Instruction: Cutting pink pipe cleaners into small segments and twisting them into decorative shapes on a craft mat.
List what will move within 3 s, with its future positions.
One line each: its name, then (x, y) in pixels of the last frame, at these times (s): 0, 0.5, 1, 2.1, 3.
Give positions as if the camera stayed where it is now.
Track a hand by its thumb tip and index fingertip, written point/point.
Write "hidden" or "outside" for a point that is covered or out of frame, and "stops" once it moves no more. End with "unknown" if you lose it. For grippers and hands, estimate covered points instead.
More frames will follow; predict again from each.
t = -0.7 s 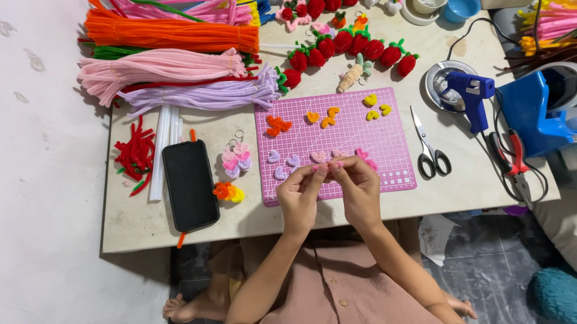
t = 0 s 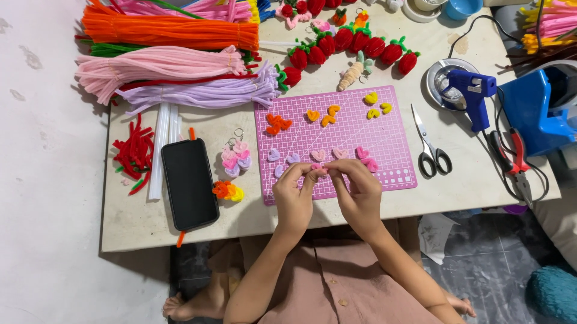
small pink pipe cleaner heart: (321, 167) (328, 172) hidden (399, 150) (399, 150)
blue hot glue gun: (474, 92) (474, 92) (474, 92) (485, 73) (473, 79)
left hand: (323, 166)/(324, 174) (331, 177)/(331, 180) (330, 183)/(331, 181) (274, 179)/(277, 174) (279, 165)/(279, 156)
right hand: (331, 169)/(325, 167) (339, 178)/(331, 173) (351, 170)/(355, 163) (452, 98)/(464, 79) (453, 98)/(470, 98)

